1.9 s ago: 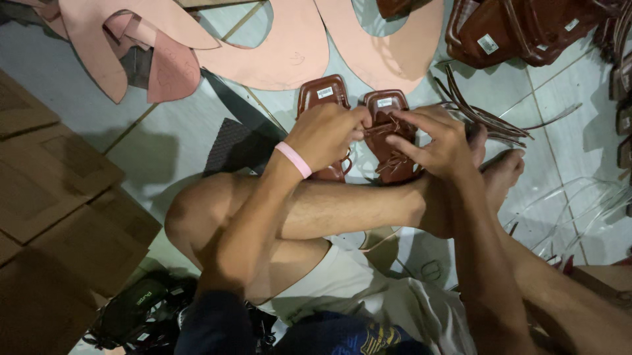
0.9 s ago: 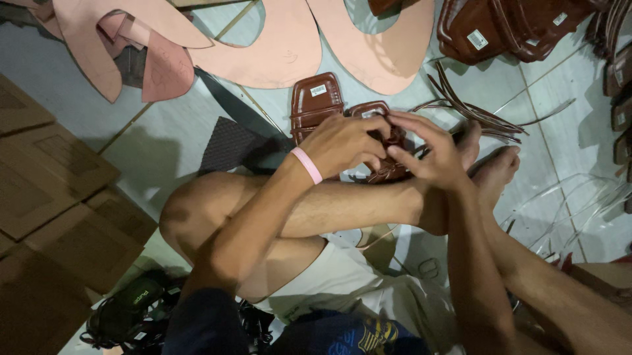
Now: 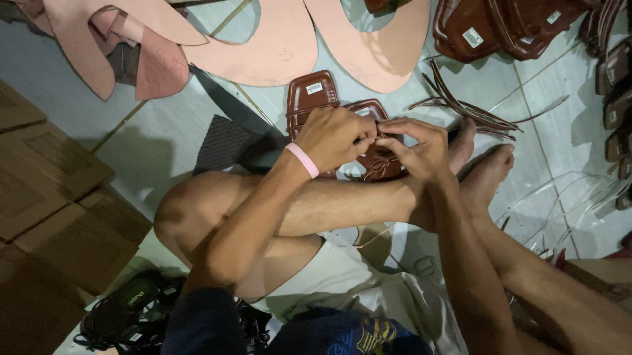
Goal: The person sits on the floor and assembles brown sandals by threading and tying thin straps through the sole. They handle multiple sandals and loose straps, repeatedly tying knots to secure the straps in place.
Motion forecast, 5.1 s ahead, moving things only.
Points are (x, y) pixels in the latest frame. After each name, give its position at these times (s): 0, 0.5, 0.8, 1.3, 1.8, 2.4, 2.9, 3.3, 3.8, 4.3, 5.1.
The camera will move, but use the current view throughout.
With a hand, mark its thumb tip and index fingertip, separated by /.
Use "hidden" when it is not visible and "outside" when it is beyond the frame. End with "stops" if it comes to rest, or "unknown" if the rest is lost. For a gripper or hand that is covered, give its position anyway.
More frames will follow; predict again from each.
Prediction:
left hand: (364, 141)/(366, 139) (373, 140)/(371, 132) (356, 141)/(369, 136) (359, 144)/(369, 145) (361, 142)/(372, 137) (367, 149)/(384, 115) (369, 152)/(400, 125) (368, 155)/(394, 121) (373, 161)/(395, 145) (363, 161)/(396, 142) (365, 157)/(370, 140)
right hand: (382, 140)/(383, 126) (385, 150)/(390, 118) (393, 137)/(386, 121) (395, 140)/(393, 117) (391, 131)/(388, 126) (390, 138)/(386, 122) (387, 142)/(380, 129) (386, 144)/(385, 139) (388, 142)/(385, 132) (386, 135)/(385, 127) (385, 144)/(389, 136)

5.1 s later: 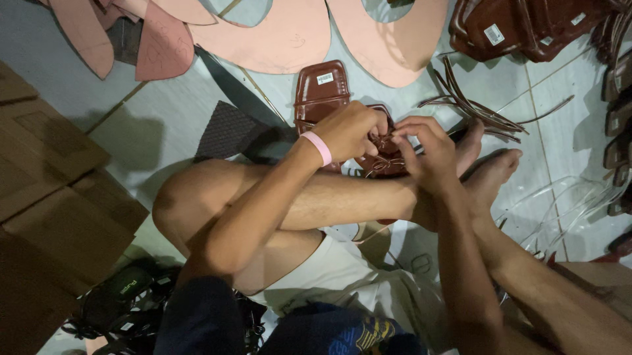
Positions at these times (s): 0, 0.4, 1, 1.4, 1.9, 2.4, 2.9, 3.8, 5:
left hand: (373, 152)/(380, 134) (378, 142)/(378, 133) (375, 130)/(372, 129) (372, 137)/(367, 129) (377, 129)/(371, 132) (382, 147)/(384, 109) (382, 141)/(389, 130) (386, 140)/(392, 128) (378, 155)/(395, 127)
right hand: (395, 139)/(399, 131) (392, 140)/(391, 133) (377, 145)/(381, 132) (381, 152)/(383, 132) (382, 146)/(390, 134) (393, 150)/(404, 131) (403, 147)/(398, 141) (408, 150)/(402, 140) (404, 142)/(398, 131)

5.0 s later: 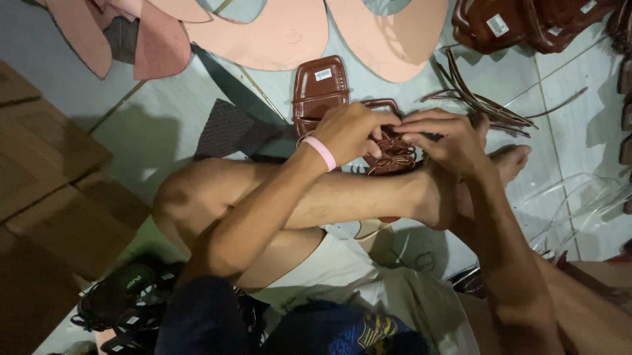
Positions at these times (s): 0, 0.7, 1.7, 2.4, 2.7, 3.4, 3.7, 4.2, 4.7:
left hand: (380, 152)/(398, 123) (388, 143)/(384, 130) (394, 142)/(388, 131) (403, 138)/(393, 124) (400, 136)/(393, 126) (398, 135)/(393, 129) (395, 137)/(390, 130) (389, 134)/(394, 121) (395, 133)/(394, 124)
right hand: (408, 139)/(401, 127) (410, 125)/(404, 118) (404, 134)/(403, 128) (408, 125)/(405, 120) (407, 123)/(406, 120) (406, 122)/(403, 120) (405, 121)/(403, 119) (414, 135)/(416, 123) (405, 131)/(410, 125)

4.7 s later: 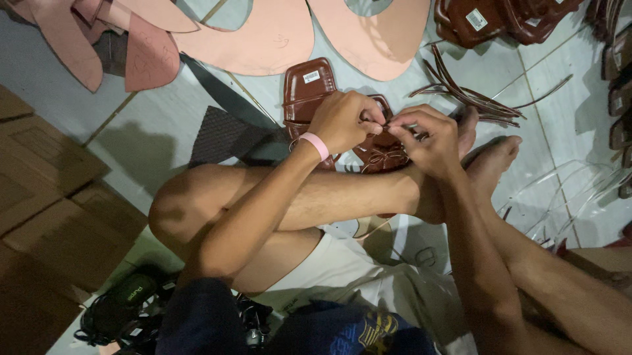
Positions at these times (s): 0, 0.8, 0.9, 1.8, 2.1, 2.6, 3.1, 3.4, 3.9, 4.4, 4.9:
left hand: (380, 131)/(379, 122) (380, 127)/(371, 121) (380, 125)/(370, 121) (379, 117)/(369, 116) (387, 141)/(381, 118) (379, 132)/(383, 123) (380, 135)/(385, 110) (371, 95)/(375, 70) (391, 140)/(404, 121) (381, 149)/(386, 123) (370, 113)/(367, 107)
right hand: (392, 129)/(395, 123) (380, 137)/(386, 122) (381, 133)/(387, 122) (383, 143)/(390, 126) (398, 140)/(399, 123) (395, 137)/(399, 122) (403, 148)/(401, 133) (478, 113)/(490, 103) (438, 129)/(444, 120) (399, 144)/(403, 123) (402, 142)/(401, 133)

